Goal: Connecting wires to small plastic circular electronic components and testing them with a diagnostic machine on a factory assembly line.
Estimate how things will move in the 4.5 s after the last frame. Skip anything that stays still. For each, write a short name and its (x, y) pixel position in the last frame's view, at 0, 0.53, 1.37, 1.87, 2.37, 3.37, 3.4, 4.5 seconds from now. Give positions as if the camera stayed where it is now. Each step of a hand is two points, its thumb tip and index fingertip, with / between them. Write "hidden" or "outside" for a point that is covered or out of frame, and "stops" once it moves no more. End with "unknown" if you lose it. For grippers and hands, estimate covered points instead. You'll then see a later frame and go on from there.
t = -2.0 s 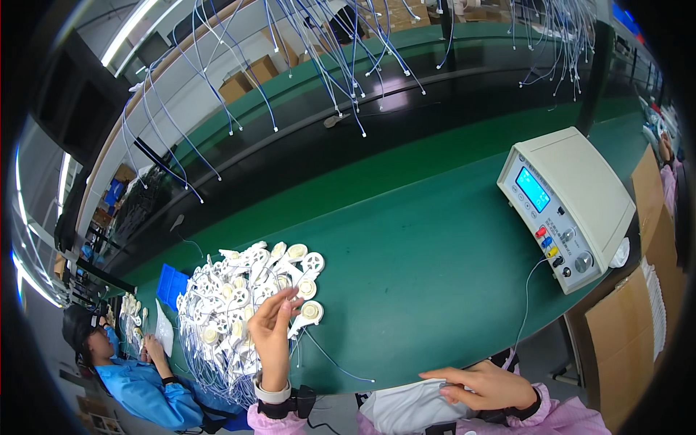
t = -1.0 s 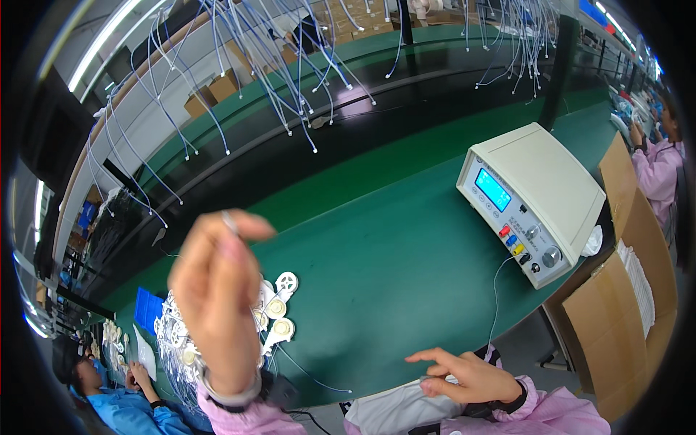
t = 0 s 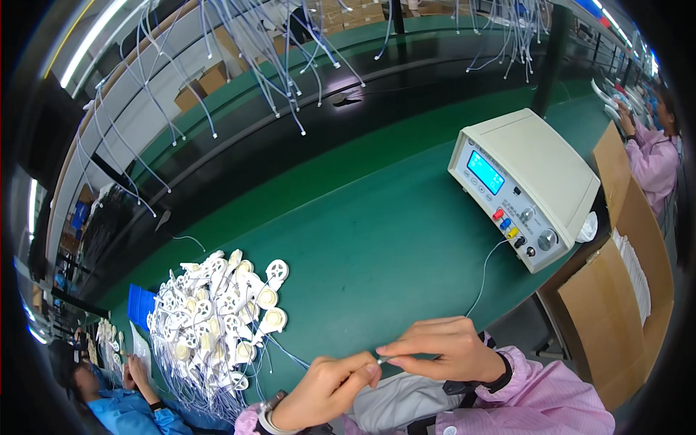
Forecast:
tester lead with connector: (387, 358) (392, 376) (389, 403) (401, 387) (410, 373) (465, 297) (462, 298) (417, 337)
white wired blower fan: hidden hidden hidden hidden (335, 368) (298, 124) stops
white wired blower fan: (163, 219) (163, 219) (163, 219) (163, 219) (163, 219) (260, 186) (272, 187) (329, 229)
left hand: (372, 366)/(375, 379) (326, 340)/(329, 341) (183, 345)/(185, 337) unknown
right hand: (395, 361)/(384, 349) (391, 381)/(383, 372) (393, 411)/(382, 403) (400, 432)/(391, 420) (419, 371)/(407, 366) (467, 300)/(467, 290) (464, 302)/(464, 291) (418, 341)/(417, 329)

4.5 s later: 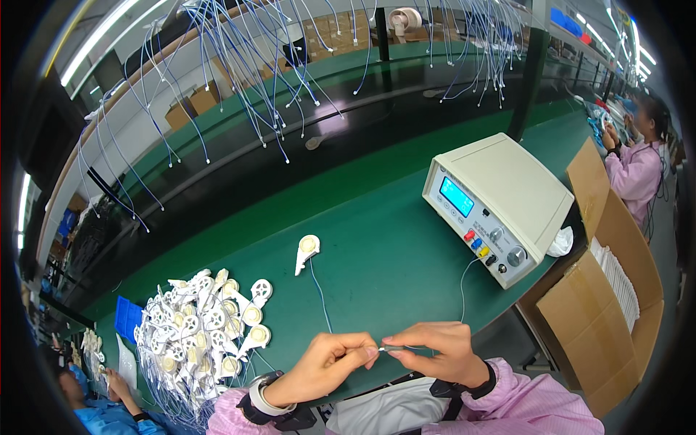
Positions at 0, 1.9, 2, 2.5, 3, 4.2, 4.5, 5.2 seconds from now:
tester lead with connector: (391, 348) (389, 371) (391, 370) (404, 372) (412, 353) (360, 368) (348, 370) (343, 372)
white wired blower fan: (308, 249) hidden hidden (405, 298) (339, 196) (290, 159) stops
left hand: (373, 350)/(370, 364) outside/(186, 432) (174, 434)/(181, 422) (367, 343)/(373, 353) (319, 226)/(330, 229) (326, 377)/(325, 374) stops
right hand: (393, 353)/(391, 341) (380, 378)/(379, 365) (383, 376)/(381, 364) (398, 381)/(395, 366) (406, 357)/(399, 344) (358, 374)/(357, 365) (348, 376)/(347, 366) (344, 373)/(338, 379)

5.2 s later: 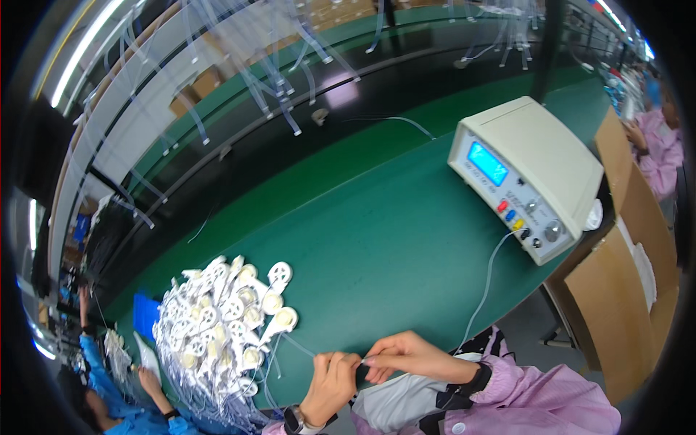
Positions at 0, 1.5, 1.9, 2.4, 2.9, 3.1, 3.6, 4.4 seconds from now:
white wired blower fan: hidden (255, 293) (236, 304) (311, 342) (368, 341) (387, 361) (381, 347) hidden
left hand: (352, 365)/(355, 360) (256, 299)/(268, 312) (242, 318)/(239, 320) (298, 355)/(304, 350) (355, 370)/(344, 345) (384, 378)/(383, 355) (374, 381)/(390, 364) (177, 263)/(173, 267)
right hand: (371, 361)/(365, 366) outside outside outside (430, 429)/(429, 424) (406, 424)/(402, 420) (416, 429)/(412, 419) (415, 434)/(414, 425)

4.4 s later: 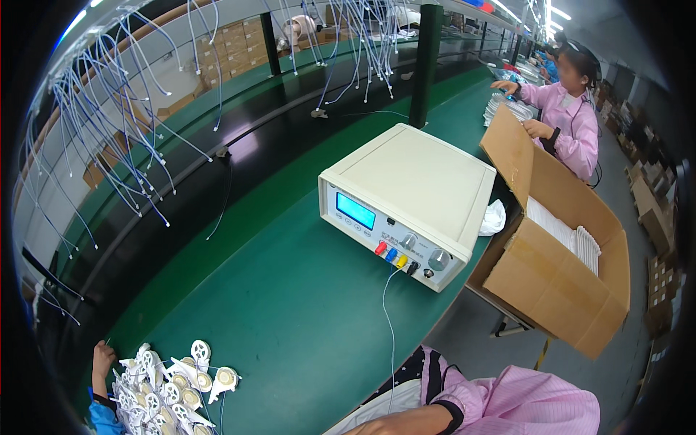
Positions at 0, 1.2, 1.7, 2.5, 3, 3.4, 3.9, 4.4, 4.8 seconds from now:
tester lead with connector: hidden (320, 428) outside (324, 412) stops
white wired blower fan: hidden (276, 411) (277, 400) (275, 389) (292, 391) stops
left hand: (113, 354)/(111, 359) (279, 426)/(266, 417) (290, 422)/(271, 404) (303, 418)/(269, 400) (313, 419)/(281, 405) stops
right hand: outside (324, 434)/(315, 424) outside/(310, 431) (326, 416)/(329, 411) (324, 416)/(339, 414) stops

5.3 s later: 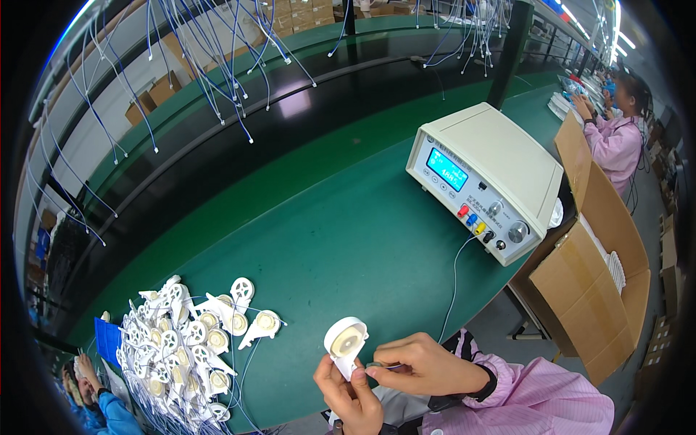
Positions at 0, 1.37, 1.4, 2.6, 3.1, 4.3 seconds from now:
tester lead with connector: (377, 365) (461, 295) (467, 298) hidden (479, 284) (482, 272)
left hand: (359, 372)/(331, 350) (507, 39)/(503, 29) (515, 95)/(519, 94) (429, 129)/(427, 126) (343, 354)/(325, 338) unknown
right hand: (373, 373)/(392, 372) (461, 296)/(466, 297) (461, 298)/(466, 297) (459, 292)/(466, 284) (473, 278)/(475, 281) (477, 264)/(483, 274)

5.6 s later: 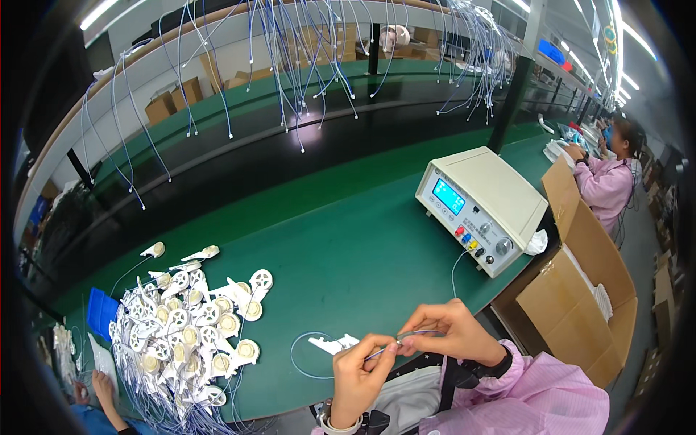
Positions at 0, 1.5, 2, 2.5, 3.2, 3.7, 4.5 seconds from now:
tester lead with connector: (407, 337) (416, 358) (410, 365) (404, 364) (439, 301) (427, 305) (443, 306)
white wired blower fan: (337, 345) hidden hidden hidden (256, 152) stops
white wired blower fan: (154, 250) (154, 250) (154, 250) (154, 250) (154, 250) (260, 203) (328, 195)
right hand: (408, 341)/(403, 336) (413, 372)/(409, 363) (405, 378)/(405, 370) (400, 374)/(398, 368) (437, 298)/(428, 279) (424, 304)/(415, 287) (430, 310)/(432, 286)

